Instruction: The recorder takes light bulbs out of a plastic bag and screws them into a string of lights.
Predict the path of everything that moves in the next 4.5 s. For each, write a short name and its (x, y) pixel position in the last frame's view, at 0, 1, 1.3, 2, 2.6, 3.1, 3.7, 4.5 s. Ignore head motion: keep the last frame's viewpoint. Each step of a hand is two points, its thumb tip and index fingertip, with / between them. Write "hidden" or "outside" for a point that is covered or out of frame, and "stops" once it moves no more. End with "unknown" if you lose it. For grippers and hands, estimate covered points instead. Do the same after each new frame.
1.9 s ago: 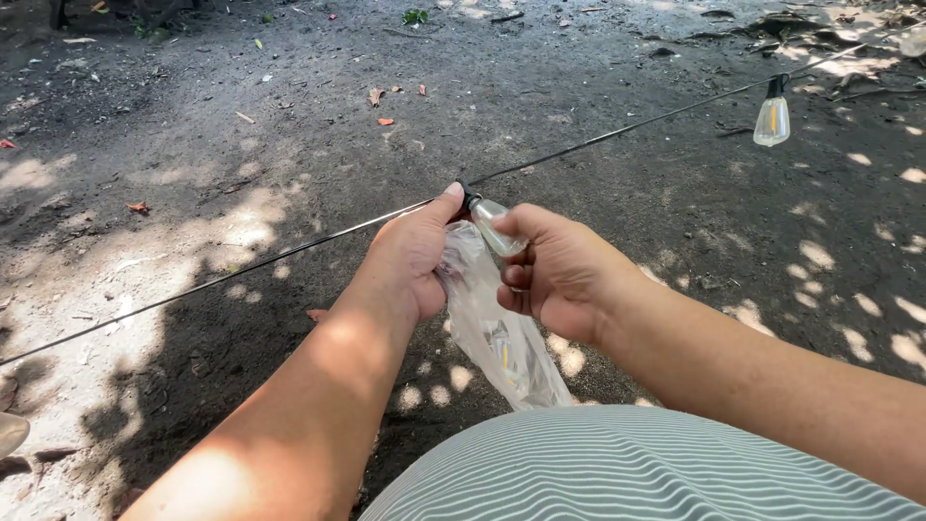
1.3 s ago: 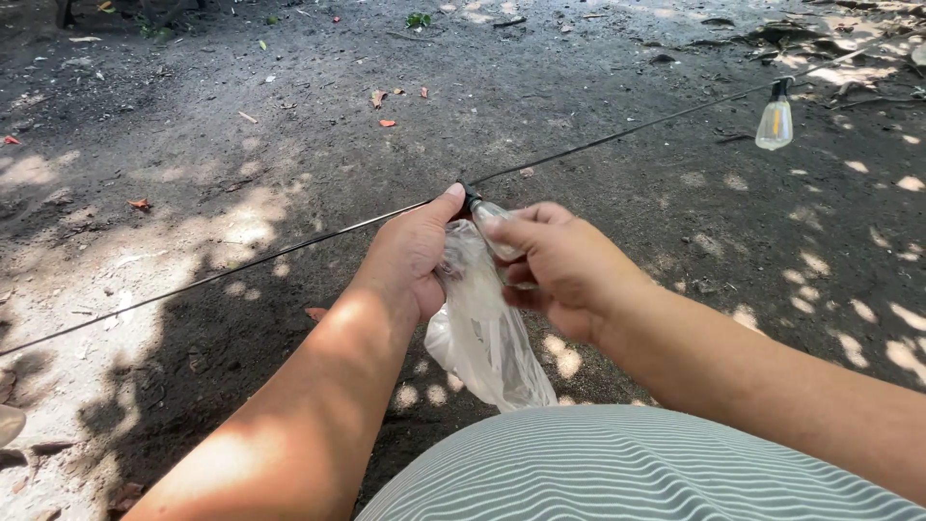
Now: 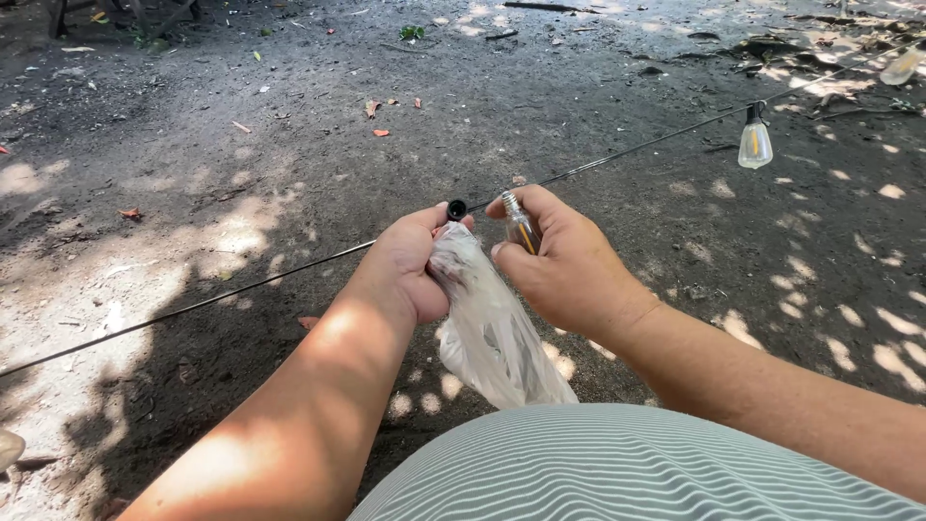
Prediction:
translucent plastic bag: (492, 326) (488, 352) (489, 335) (490, 348) (484, 321) (475, 324) (480, 322) (490, 325)
clear filament light bulb: (521, 226) (475, 272) (538, 226) (493, 254) (525, 188) (459, 191) (496, 173) (508, 234)
right hand: (495, 251)/(495, 220) (484, 304)/(467, 225) (517, 223)/(512, 208) (491, 278)/(471, 219) (493, 209)/(508, 202) (461, 213)/(463, 198) (474, 195)/(481, 180) (507, 230)/(505, 218)

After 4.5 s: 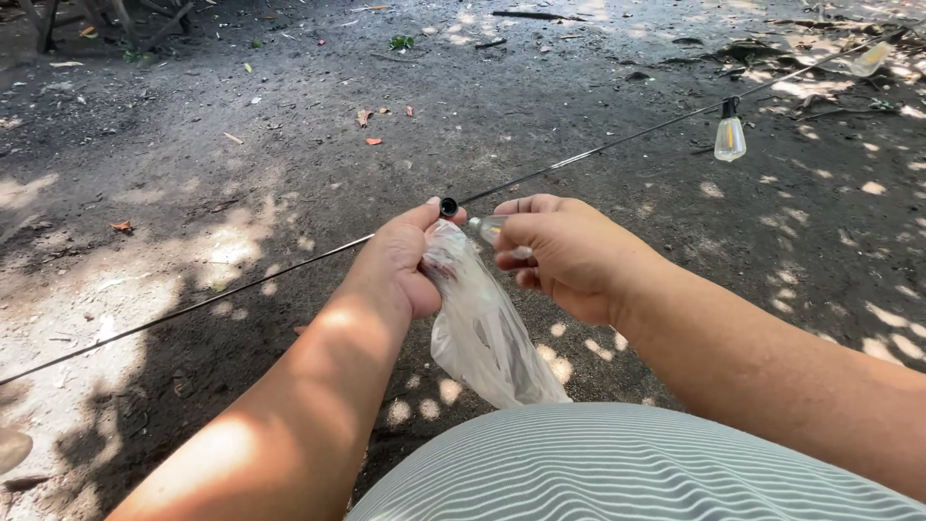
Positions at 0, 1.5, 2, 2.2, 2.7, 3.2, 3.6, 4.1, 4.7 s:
translucent plastic bag: (485, 326) (467, 345) (470, 344) (468, 344) (475, 338) (466, 334) (466, 334) stops
clear filament light bulb: (499, 234) (490, 244) (484, 255) (484, 254) (480, 247) (478, 245) (476, 246) (474, 241) (471, 241)
left hand: (436, 198)/(460, 213) (450, 218)/(457, 213) (452, 224)/(452, 215) (450, 223)/(449, 212) (449, 216)/(448, 204) (448, 216)/(445, 204) (447, 218)/(444, 207) (443, 215)/(441, 205) (442, 194)/(457, 217)
right hand: (498, 231)/(496, 220) (488, 245)/(483, 270) (490, 249)/(480, 273) (509, 232)/(469, 289) (485, 235)/(490, 270) (488, 238)/(482, 276) (490, 234)/(474, 281) (460, 239)/(473, 264) (478, 233)/(468, 266)

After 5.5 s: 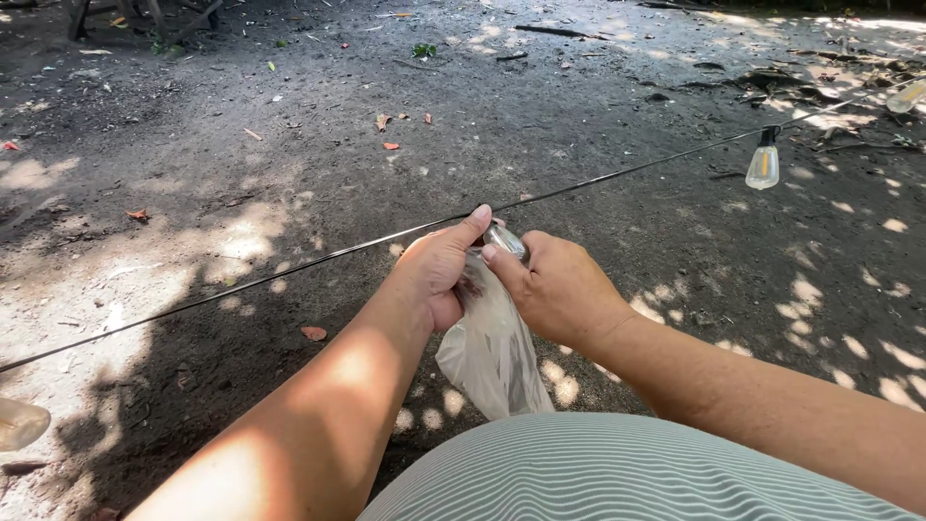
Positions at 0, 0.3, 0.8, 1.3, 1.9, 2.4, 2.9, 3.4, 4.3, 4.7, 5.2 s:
translucent plastic bag: (489, 344) (499, 346) (483, 348) (513, 347) (484, 350) (429, 396) (362, 433) outside outside outside outside
clear filament light bulb: (503, 242) (510, 249) (507, 245) (513, 249) (506, 248) (424, 202) (424, 202) hidden hidden hidden hidden
black string-light cable with sockets: (489, 213) (497, 209) (494, 212) (501, 220) (495, 213) outside stops
left hand: (483, 207)/(498, 228) (487, 201)/(503, 218) (487, 200)/(500, 236) (492, 205)/(506, 236) (487, 201)/(503, 227) (439, 263)/(446, 286) (307, 324)/(330, 339) (154, 520)/(217, 504) unknown
right hand: (487, 252)/(523, 278) (514, 235)/(508, 275) (489, 262)/(522, 270) (500, 254)/(517, 289) (490, 250)/(501, 281) (457, 361)/(440, 366) (326, 404)/(305, 433) outside/(313, 518) outside outside outside

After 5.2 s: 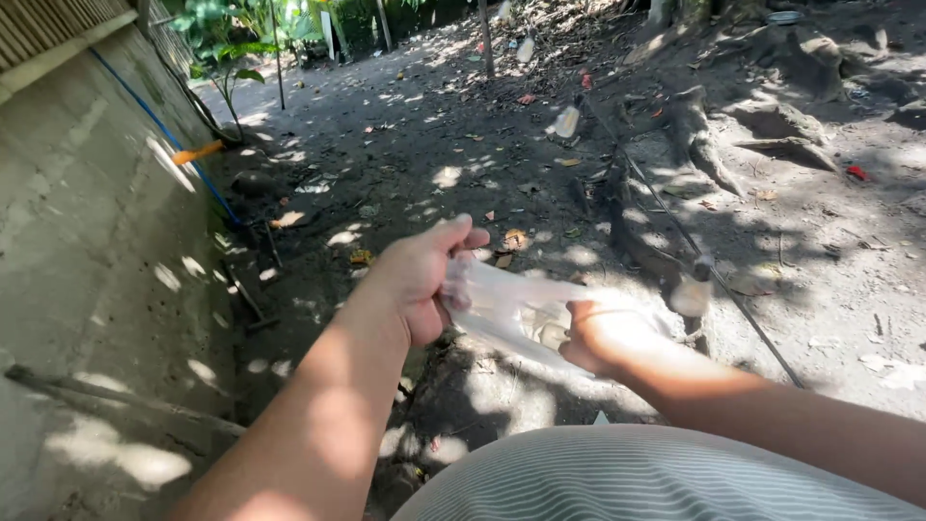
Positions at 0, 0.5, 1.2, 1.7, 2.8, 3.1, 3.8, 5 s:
translucent plastic bag: (528, 311) (584, 268) (538, 209) (469, 139) (441, 76) (442, 59) (410, 47) (437, 9)
clear filament light bulb: hidden hidden hidden hidden hidden hidden (428, 67) outside
left hand: (461, 218)/(480, 241) (544, 164)/(558, 188) (508, 114)/(521, 129) (437, 68)/(447, 79) (422, 40)/(430, 46) (434, 17)/(438, 20) (389, 7)/(394, 11) outside
right hand: (561, 346)/(578, 321) (619, 313)/(635, 296) (574, 268)/(559, 253) (492, 178)/(490, 171) (471, 45)/(475, 50) (440, 53)/(437, 59) (428, 69)/(433, 68) outside

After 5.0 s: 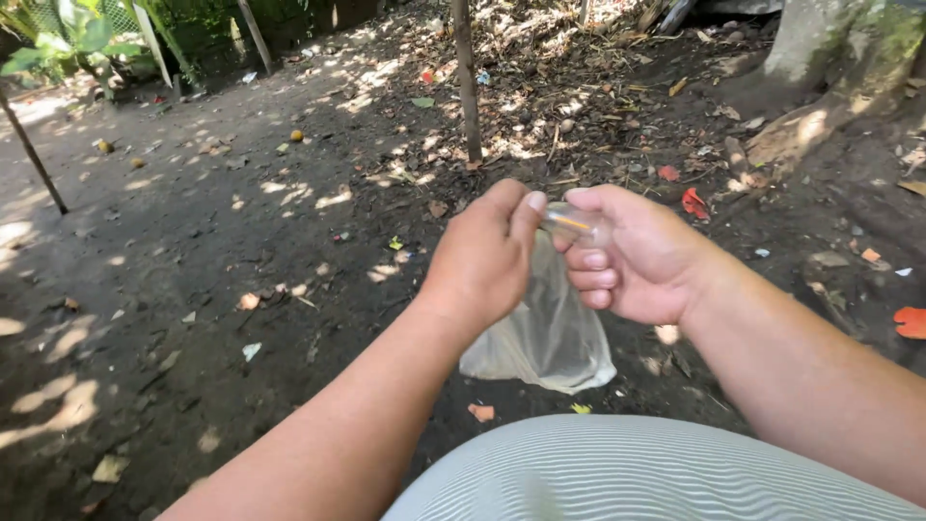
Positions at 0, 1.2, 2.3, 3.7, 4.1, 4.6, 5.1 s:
translucent plastic bag: (543, 330) (660, 96) (636, 123) (626, 124) (620, 124) (625, 124) (615, 123)
clear filament light bulb: (574, 226) (768, 30) (702, 25) (707, 33) (711, 36) (705, 30) (701, 22)
black string-light cable with sockets: outside outside (768, 2) outside outside outside outside
left hand: (538, 197)/(525, 221) outside outside outside/(757, 23) outside/(749, 26) outside/(764, 22) outside/(751, 19)
right hand: (575, 196)/(569, 244) (778, 31)/(765, 47) (670, 36)/(707, 60) (710, 29)/(702, 46) (705, 37)/(710, 52) (681, 47)/(697, 59) (688, 34)/(685, 49)

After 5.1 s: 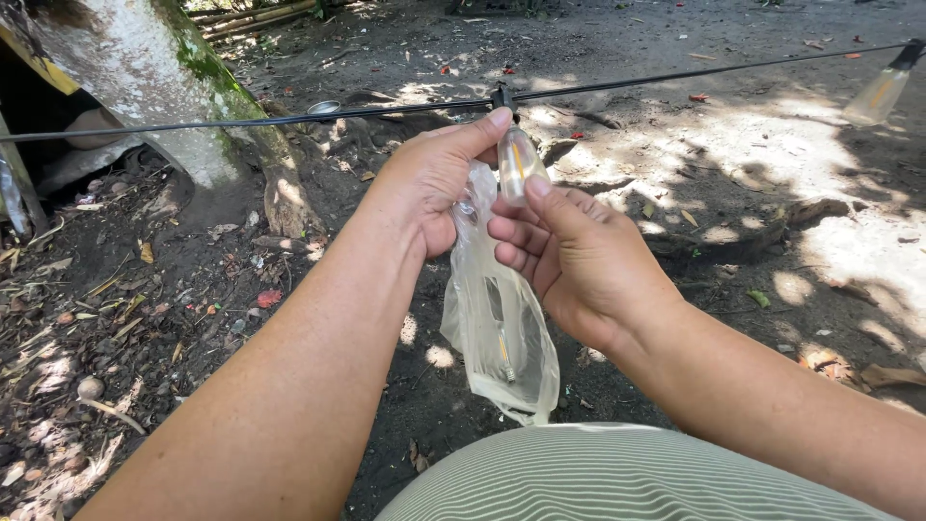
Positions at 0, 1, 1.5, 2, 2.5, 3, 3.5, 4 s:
translucent plastic bag: (496, 307) (502, 317) (502, 322) (484, 281) (488, 227) (508, 271) (504, 287) (508, 282)
clear filament light bulb: (518, 164) (521, 180) (520, 181) (531, 154) (548, 112) (532, 131) (529, 167) (527, 175)
black string-light cable with sockets: (501, 98) (504, 113) (505, 114) (480, 39) (483, 56) (494, 102) (499, 124) (500, 128)
left hand: (501, 108)/(513, 137) (502, 128)/(513, 148) (504, 130)/(517, 158) (476, 63)/(500, 110) (450, 28)/(474, 50) (482, 83)/(499, 110) (487, 112)/(498, 130) (490, 117)/(505, 129)
right hand: (532, 179)/(512, 194) (517, 209)/(533, 208) (549, 190)/(514, 209) (542, 176)/(546, 183) (553, 126)/(579, 102) (525, 159)/(561, 106) (518, 206)/(545, 150) (511, 212)/(564, 183)

